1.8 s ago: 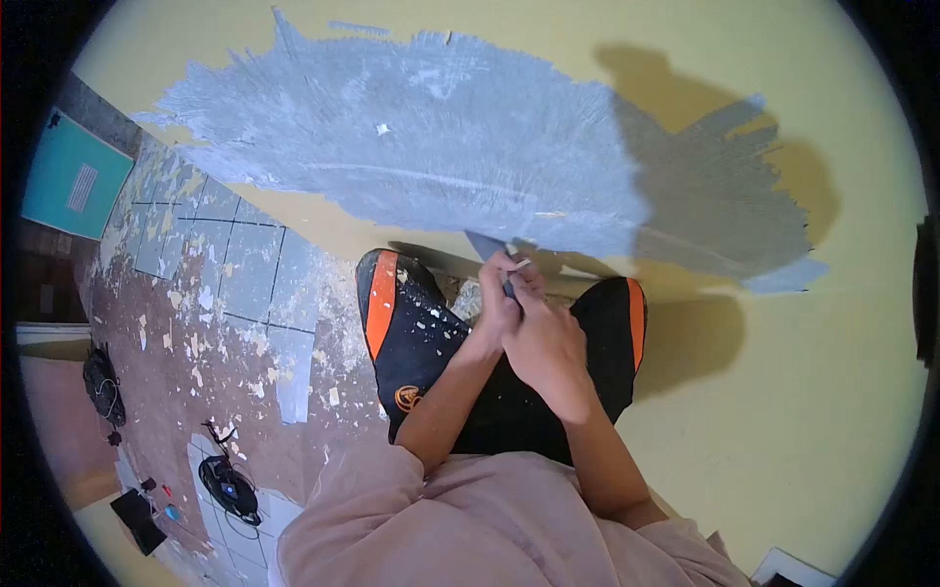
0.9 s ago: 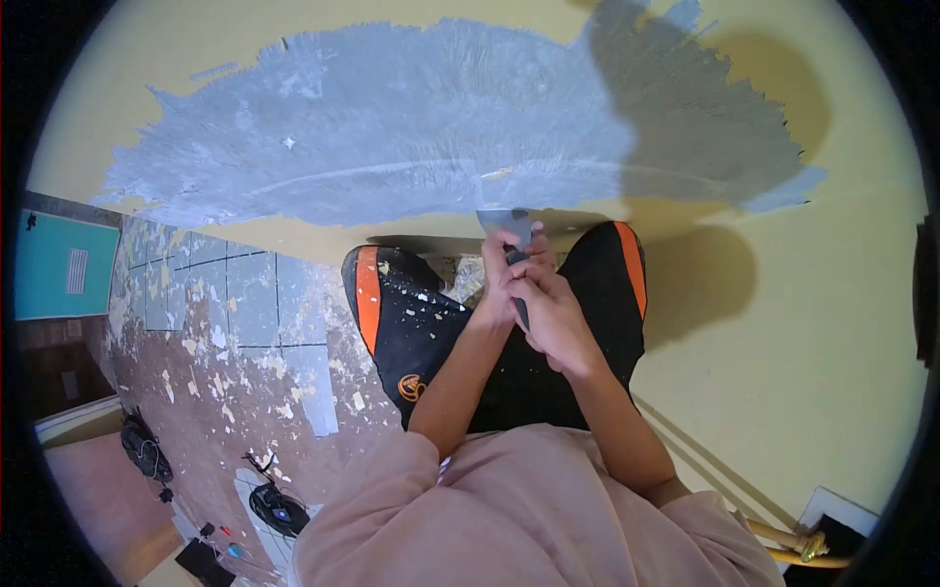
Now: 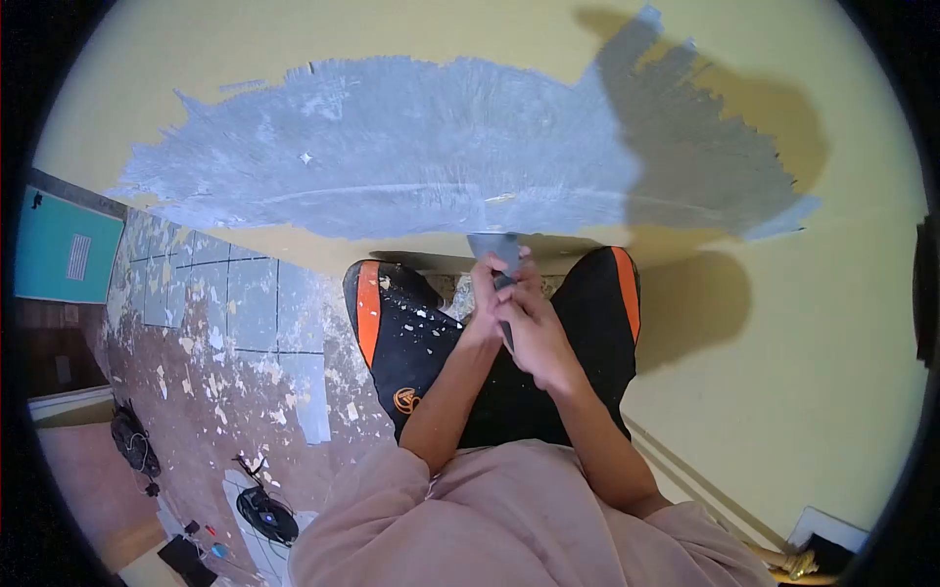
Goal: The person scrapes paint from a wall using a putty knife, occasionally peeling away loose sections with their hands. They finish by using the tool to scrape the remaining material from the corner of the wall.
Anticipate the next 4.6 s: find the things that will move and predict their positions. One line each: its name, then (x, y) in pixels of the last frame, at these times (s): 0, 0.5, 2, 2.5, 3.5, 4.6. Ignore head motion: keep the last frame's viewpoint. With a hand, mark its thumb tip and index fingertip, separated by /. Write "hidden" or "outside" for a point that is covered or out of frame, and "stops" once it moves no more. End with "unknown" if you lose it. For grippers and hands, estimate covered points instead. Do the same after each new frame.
putty knife with grey and yellow handle: (499, 271) (509, 275) (494, 270) (475, 271) (433, 273) (480, 272)
left hand: (500, 258)/(525, 253) (511, 254)/(538, 248) (508, 270)/(518, 261) (485, 270)/(497, 262) (440, 265)/(454, 260) (486, 266)/(493, 259)
right hand: (500, 300)/(492, 308) (507, 297)/(499, 306) (488, 310)/(482, 317) (472, 308)/(465, 317) (430, 305)/(423, 317) (474, 308)/(470, 318)

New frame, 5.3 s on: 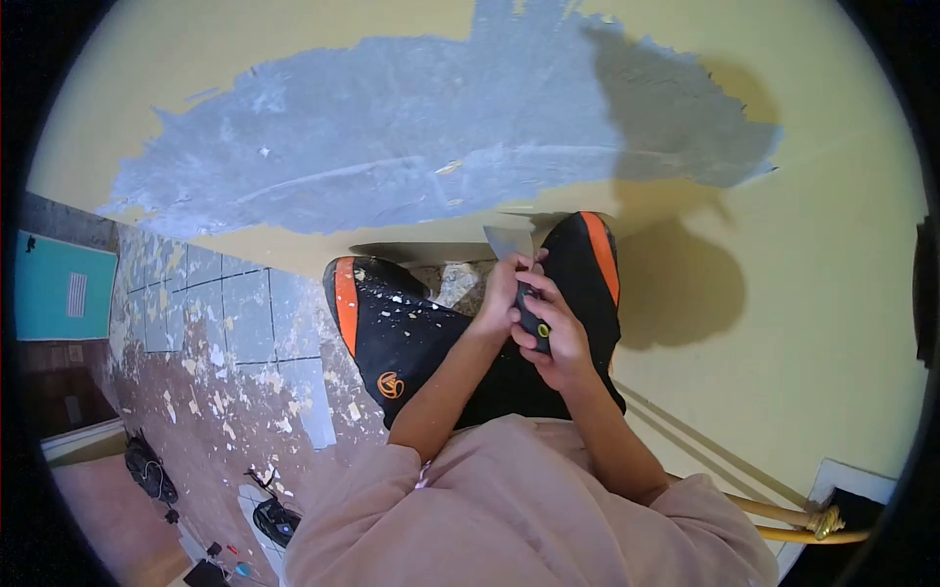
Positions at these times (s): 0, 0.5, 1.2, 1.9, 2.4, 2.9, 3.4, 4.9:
putty knife with grey and yellow handle: (521, 276) (528, 245) (520, 255) (564, 270) (531, 250) (533, 199) (490, 143) (483, 114)
left hand: (522, 254)/(538, 252) (529, 233)/(542, 228) (521, 240)/(531, 235) (556, 226)/(570, 239) (530, 218)/(540, 231) (519, 178)/(537, 183) (458, 97)/(481, 127) (461, 65)/(482, 114)
right hand: (529, 297)/(518, 284) (537, 269)/(530, 270) (529, 269)/(521, 276) (588, 304)/(582, 277) (539, 286)/(543, 265) (545, 255)/(529, 258) (485, 222)/(484, 197) (481, 208)/(467, 197)

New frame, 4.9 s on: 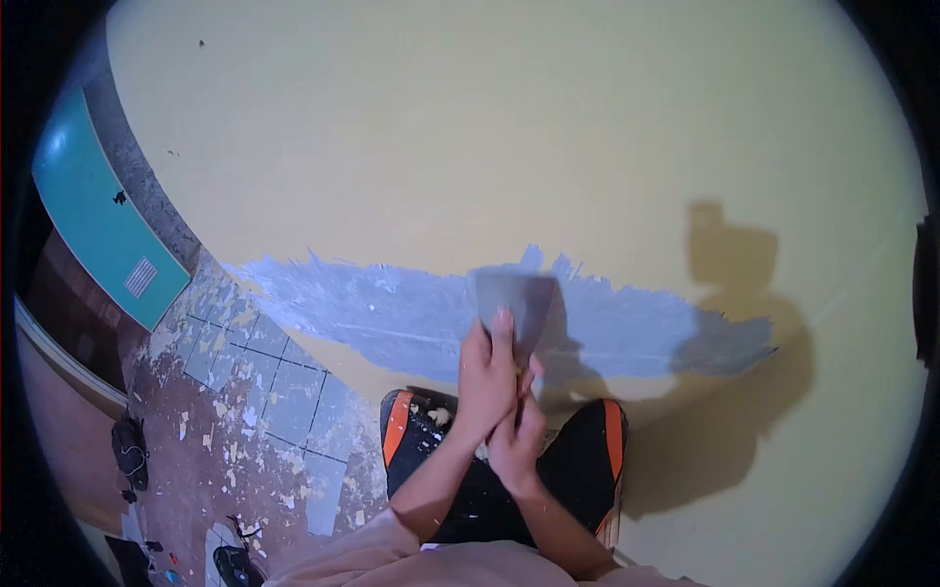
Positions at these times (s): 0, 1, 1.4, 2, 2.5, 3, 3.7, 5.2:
putty knife with grey and yellow handle: (519, 333) (527, 327) (511, 337) (482, 318) (480, 318) (478, 310) (474, 336) (486, 352)
left hand: (506, 309)/(516, 336) (515, 299)/(527, 329) (498, 317)/(508, 338) (464, 289)/(483, 318) (460, 299)/(476, 323) (457, 287)/(475, 322) (455, 310)/(475, 327) (450, 317)/(480, 332)
right hand: (507, 391)/(502, 381) (510, 392)/(510, 367) (499, 400)/(502, 378) (475, 380)/(477, 361) (473, 383)/(471, 368) (470, 380)/(475, 357) (464, 393)/(470, 366) (525, 405)/(516, 387)

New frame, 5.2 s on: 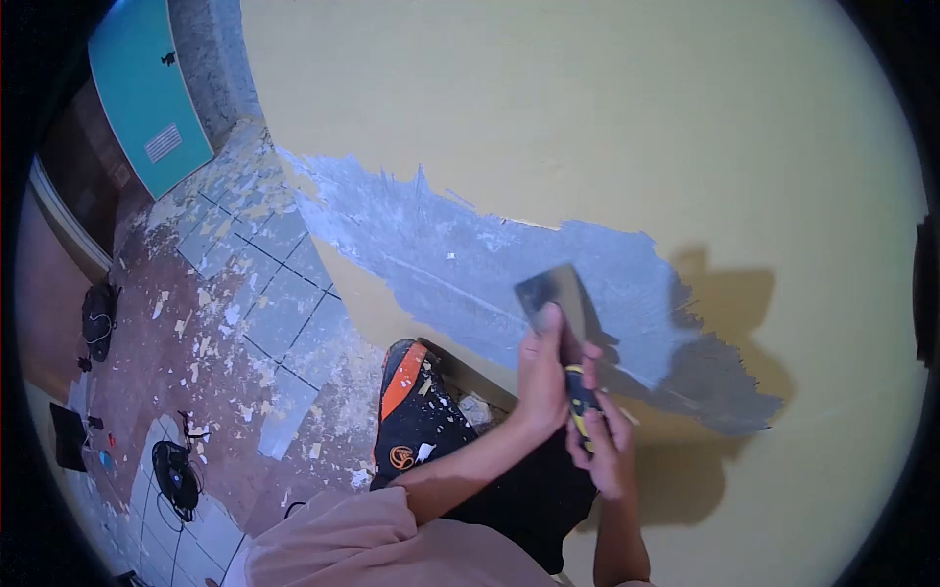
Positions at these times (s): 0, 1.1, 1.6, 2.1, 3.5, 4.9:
putty knife with grey and yellow handle: (567, 349) (466, 257) (418, 240) (420, 254) (572, 333) (569, 319)
left hand: (550, 303)/(568, 327) (432, 229)/(469, 253) (391, 207)/(423, 228) (398, 221)/(425, 236) (552, 278)/(574, 314) (542, 277)/(567, 311)
right hand: (585, 414)/(575, 391) (478, 345)/(497, 316) (425, 313)/(448, 290) (415, 330)/(443, 304) (581, 397)/(583, 377) (589, 380)/(594, 351)

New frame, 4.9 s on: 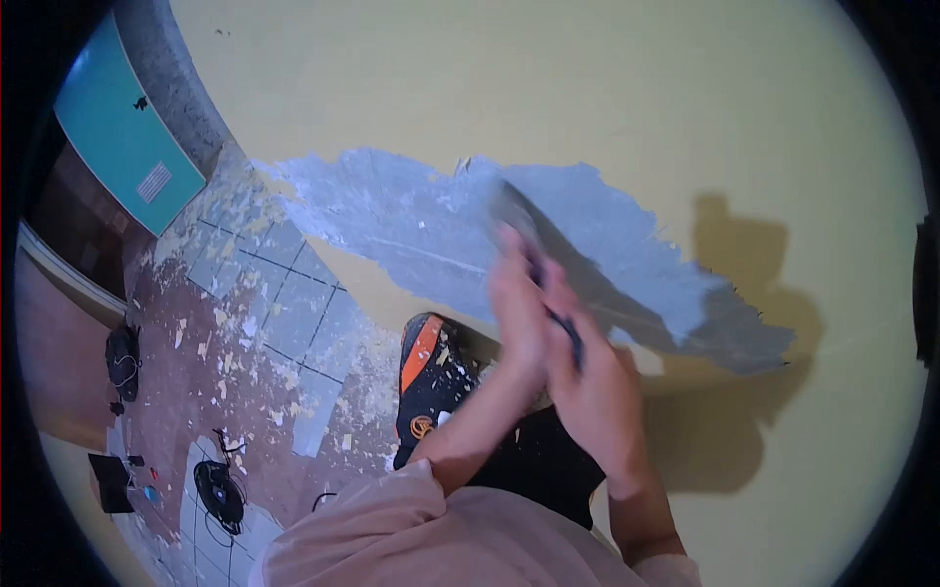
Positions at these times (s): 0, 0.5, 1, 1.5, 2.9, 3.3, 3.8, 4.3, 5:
putty knife with grey and yellow handle: (529, 264) (482, 252) (575, 369) (639, 420) (531, 373) (440, 317) (411, 315) stops
left hand: (500, 228)/(534, 258) (453, 218)/(487, 253) (549, 343)/(567, 359) (582, 362)/(605, 343) (503, 326)/(535, 340) (416, 297)/(432, 300) (393, 292)/(407, 299) (391, 287)/(406, 299) (396, 282)/(411, 298)
right hand: (550, 320)/(556, 291) (506, 322)/(521, 302) (582, 418)/(580, 409) (631, 453)/(631, 443) (543, 406)/(543, 382) (446, 332)/(444, 317) (418, 334)/(420, 320) (414, 332)/(415, 313) (410, 328)/(412, 307)

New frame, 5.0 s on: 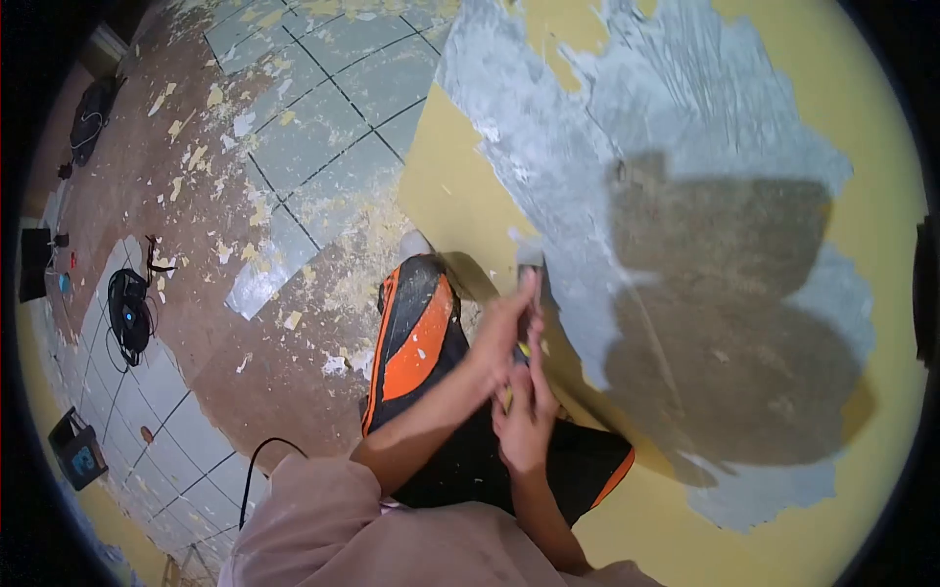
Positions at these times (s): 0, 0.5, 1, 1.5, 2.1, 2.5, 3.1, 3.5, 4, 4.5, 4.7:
putty knife with grey and yellow handle: (524, 326) (522, 315) (516, 309) (520, 318) (514, 301) (504, 298) (548, 325) (567, 348) (494, 248) (468, 222) (484, 253)
left hand: (529, 266)/(534, 302) (524, 263)/(533, 299) (514, 248)/(523, 290) (525, 256)/(529, 296) (512, 234)/(522, 272) (507, 238)/(514, 279) (484, 148)/(439, 104) (471, 130)/(438, 91) (477, 177)/(489, 202) (458, 166)/(475, 199) (482, 190)/(500, 220)
right hand: (520, 360)/(534, 324) (516, 367)/(527, 330) (508, 353)/(517, 313) (512, 363)/(528, 326) (513, 341)/(525, 300) (495, 348)/(505, 313) (547, 373)/(549, 342) (561, 396)/(570, 358) (502, 299)/(502, 257) (475, 271)/(476, 242) (478, 285)/(488, 245)

